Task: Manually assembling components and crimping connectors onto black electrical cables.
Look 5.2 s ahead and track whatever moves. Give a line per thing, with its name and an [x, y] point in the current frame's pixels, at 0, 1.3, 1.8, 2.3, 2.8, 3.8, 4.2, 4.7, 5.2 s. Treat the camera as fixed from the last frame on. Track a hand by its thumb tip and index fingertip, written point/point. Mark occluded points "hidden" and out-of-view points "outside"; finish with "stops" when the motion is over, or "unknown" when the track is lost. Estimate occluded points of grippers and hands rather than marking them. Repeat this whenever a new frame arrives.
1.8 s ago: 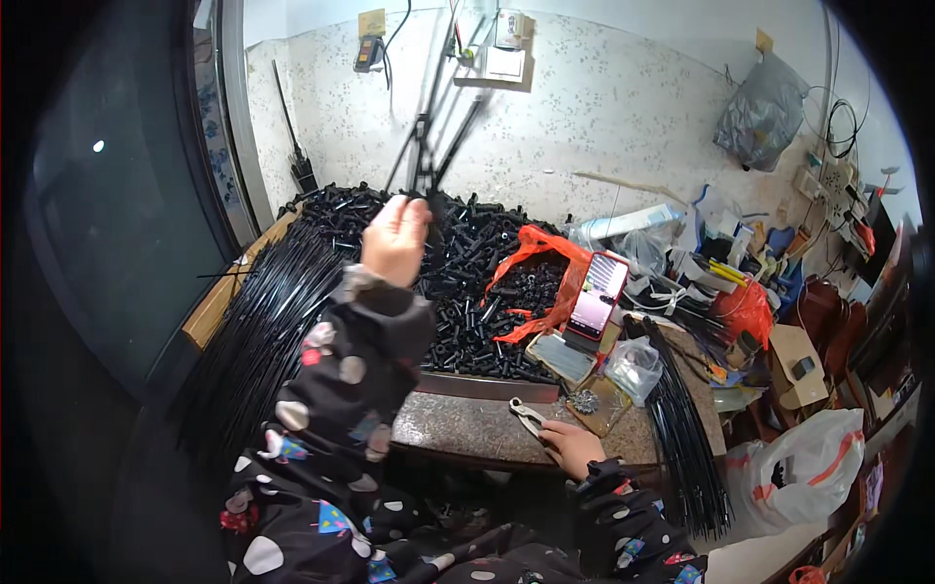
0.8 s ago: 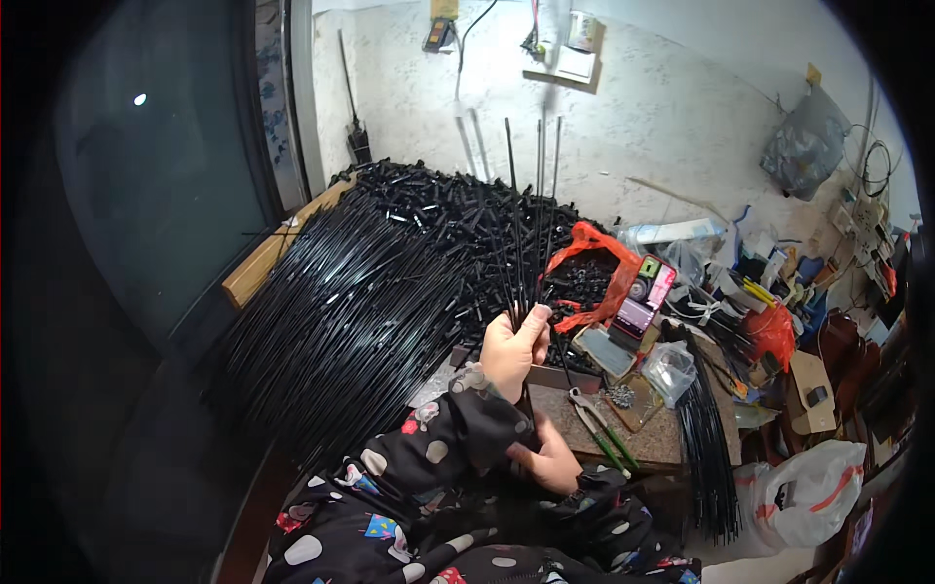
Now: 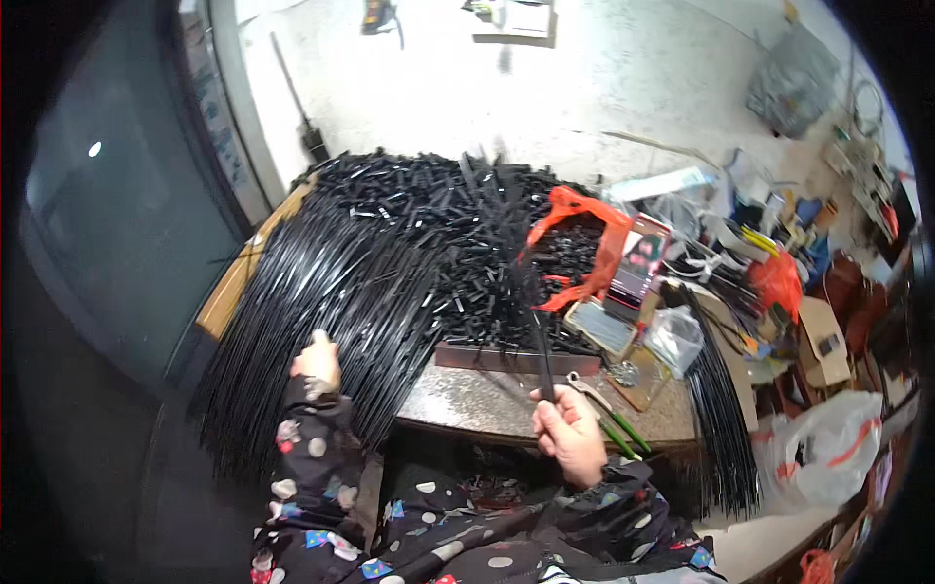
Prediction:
bundle of thin black rods: [541, 350] [539, 402] [532, 398] [524, 399] [524, 386] [542, 367] [530, 378] [526, 395] [522, 392]
thin metal wire: hidden hidden hidden hidden hidden hidden [571, 388] [575, 404] [565, 413]
left hand: [339, 342]/[330, 345] [539, 459]/[550, 446] [512, 461]/[555, 415] [520, 457]/[552, 447] [524, 457]/[548, 438] [560, 422]/[578, 409] [555, 399]/[567, 386] [561, 418]/[572, 401] [565, 427]/[579, 407]
right hand: [549, 403]/[542, 396] [567, 323]/[528, 348] [625, 373]/[564, 380] [560, 349]/[555, 341] [532, 449]/[522, 419] [612, 338]/[612, 334] [592, 413]/[587, 384] [597, 426]/[588, 398] [599, 429]/[574, 408]

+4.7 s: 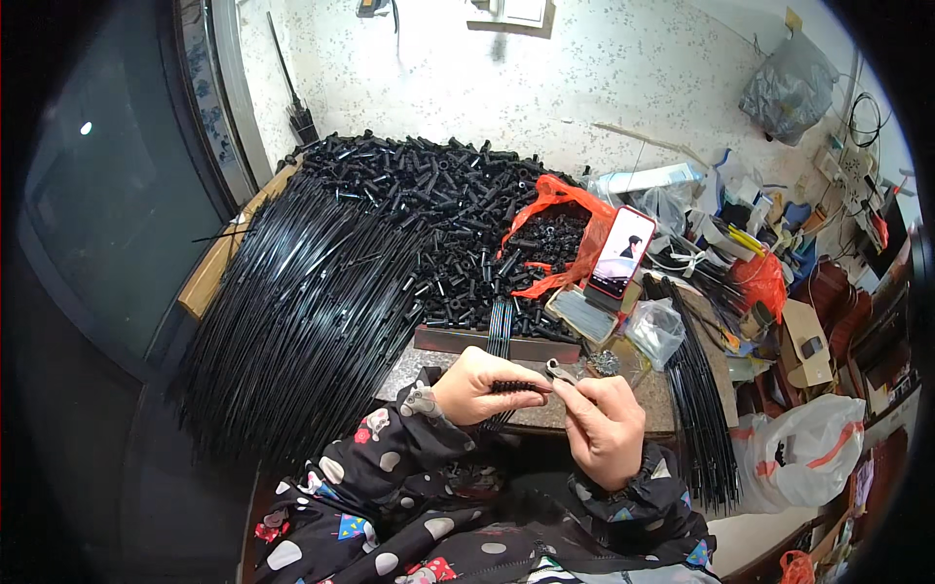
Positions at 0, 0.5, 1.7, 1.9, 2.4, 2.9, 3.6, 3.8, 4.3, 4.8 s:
bundle of thin black rods: [500, 377] [496, 374] [492, 371] [490, 377] [481, 429] [479, 416] [479, 427] stops
thin metal wire: [549, 387] [539, 396] [512, 399] [505, 458] [490, 552] [488, 553] [485, 554] [491, 548] [498, 545] [504, 542]
thin metal wire: hidden hidden hidden hidden hidden [556, 309] [506, 337] [506, 335] [501, 336] [509, 333]
left hand: [535, 401]/[547, 384] [540, 411]/[553, 391] [532, 421]/[538, 404] [517, 430]/[522, 396] [486, 462]/[496, 402] [471, 444]/[490, 403] [488, 465]/[493, 404] [487, 461]/[492, 403] unknown
right hand: [572, 410]/[563, 381] [574, 413]/[548, 390] [539, 410]/[516, 372] [521, 401]/[493, 381] [537, 329]/[536, 329] [563, 314]/[564, 311] [524, 344]/[517, 338] [525, 343]/[518, 337] [522, 342]/[514, 337] [529, 334]/[532, 327]

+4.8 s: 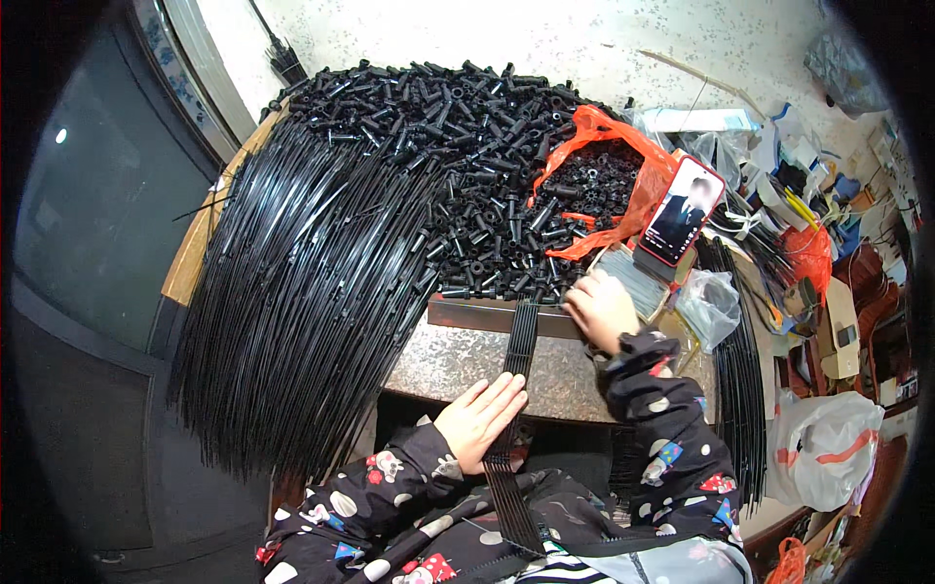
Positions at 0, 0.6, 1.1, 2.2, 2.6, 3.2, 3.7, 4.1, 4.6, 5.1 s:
thin metal wire: [527, 552] [506, 571] [534, 554] [524, 544] [509, 548] [501, 567] [509, 569] [514, 566] [533, 562] [537, 561]
thin metal wire: [544, 304] [538, 307] [532, 304] [517, 303] [526, 315] stops
right hand: [568, 306]/[572, 298] [579, 322]/[561, 310] [575, 312]/[554, 302] [578, 280]/[588, 274] [629, 288]/[632, 283] [568, 321]/[561, 312] [569, 315]/[560, 310] [565, 314]/[559, 310] [560, 312]/[556, 311] [580, 310]/[574, 301]

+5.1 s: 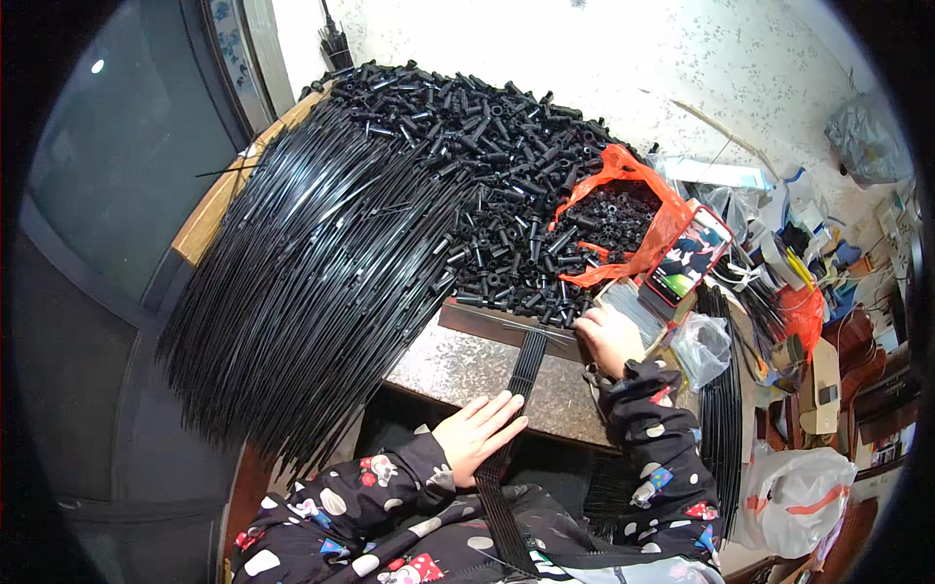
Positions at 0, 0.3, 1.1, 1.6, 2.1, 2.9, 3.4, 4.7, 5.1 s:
bundle of thin black rods: [501, 441] [504, 440] [631, 546] [574, 405] [539, 412] [524, 457] [510, 473] [496, 516] [491, 516]
thin metal wire: [538, 333] [537, 330] hidden hidden hidden [547, 399] [545, 396] [536, 425] [527, 430]
short black plastic connector: hidden hidden hidden hidden hidden hidden [469, 228] [517, 411] [514, 416]
long black plastic connector: hidden hidden hidden hidden hidden hidden [457, 231] [498, 410] [454, 376]
left hand: [486, 473]/[523, 416] [496, 479]/[525, 417] [525, 480]/[550, 454] [493, 388]/[534, 395] [583, 390]/[583, 348] [534, 212]/[523, 202] [478, 250]/[463, 244] [516, 423]/[516, 411] [488, 388]/[490, 393]
right hand: [583, 333]/[579, 324] [555, 327]/[551, 322] unknown

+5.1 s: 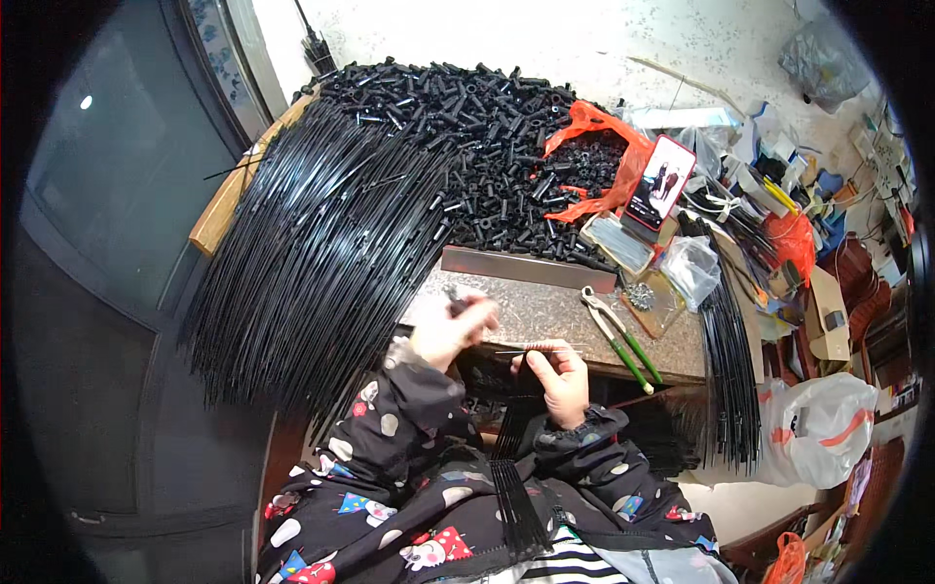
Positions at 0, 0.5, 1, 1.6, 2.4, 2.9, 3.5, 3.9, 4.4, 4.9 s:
short black plastic connector: [518, 337] [516, 344] [513, 332] [515, 336] [516, 333] [517, 333] [519, 343] [517, 351] [502, 371] [522, 349]
long black plastic connector: [457, 302] [470, 336] [469, 327] [473, 329] [472, 326] [469, 326] [478, 342] [473, 347] [468, 350] [521, 311]
left hand: [489, 308]/[493, 315] [504, 344]/[519, 340] [502, 341]/[514, 331] [507, 347]/[516, 335] [506, 342]/[512, 330] [504, 343]/[511, 330] [520, 355]/[522, 339] [512, 366]/[521, 350] [498, 378]/[505, 368] [532, 327]/[535, 308]
right hand: [532, 356]/[528, 349] [537, 352]/[546, 344] [527, 354]/[538, 346] [532, 352]/[542, 343] [526, 356]/[536, 346] [526, 354]/[535, 345] [526, 356]/[525, 352] [525, 371]/[494, 352] [505, 388]/[488, 382] [524, 367]/[522, 372]

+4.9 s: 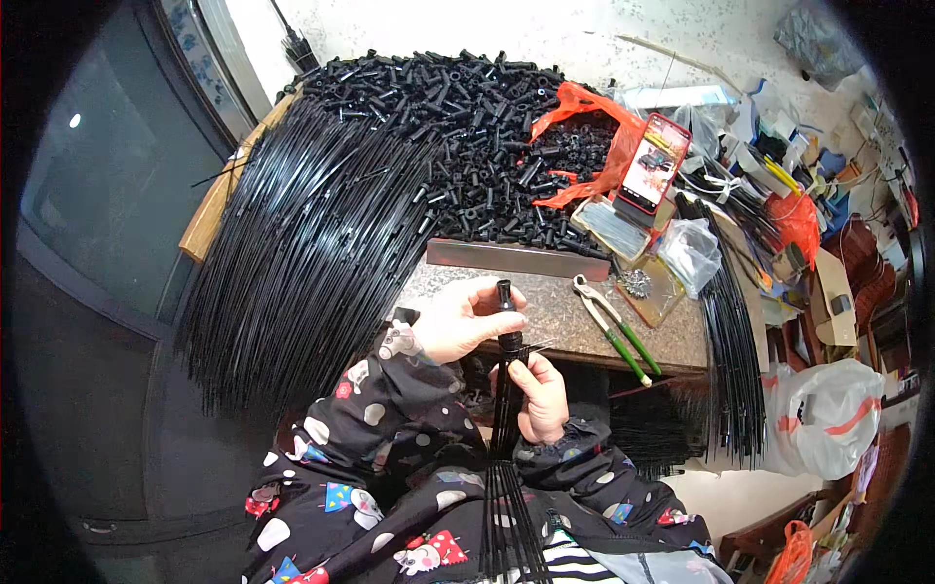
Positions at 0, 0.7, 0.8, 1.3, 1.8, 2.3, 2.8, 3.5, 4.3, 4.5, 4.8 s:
bundle of thin black rods: [503, 445] [500, 443] [501, 444] [500, 453] [497, 445] [493, 444] [493, 453] [476, 353] [485, 348] [484, 354] [492, 326]
thin metal wire: [530, 349] [521, 343] [520, 345] [518, 355] [526, 369] [523, 366] hidden hidden [516, 349] [511, 349] [525, 332]
short black plastic connector: [511, 345] [508, 342] [510, 345] [497, 365] [527, 367] [519, 369] hidden hidden hidden hidden hidden
long black plastic connector: [507, 305] [513, 304] [511, 308] [497, 334] [537, 335] [529, 338] [535, 385] [507, 332] [496, 312] [492, 329] [502, 306]
left hand: [518, 322]/[522, 302] [511, 328]/[517, 309] [512, 329]/[502, 317] [493, 338]/[500, 326] [518, 388]/[524, 349] [515, 393]/[524, 358] [507, 407]/[513, 389] [503, 374]/[503, 335] [513, 360]/[511, 345] [515, 362]/[518, 351] [522, 340]/[530, 315]
right hand: [513, 363]/[511, 368] [509, 357]/[504, 361] [510, 359]/[506, 358] [505, 375]/[498, 374] [530, 376]/[520, 350] [528, 383]/[513, 369] [513, 410]/[501, 406] [504, 375]/[511, 359] [498, 364]/[515, 353] [499, 365]/[518, 327] [528, 355]/[533, 341]

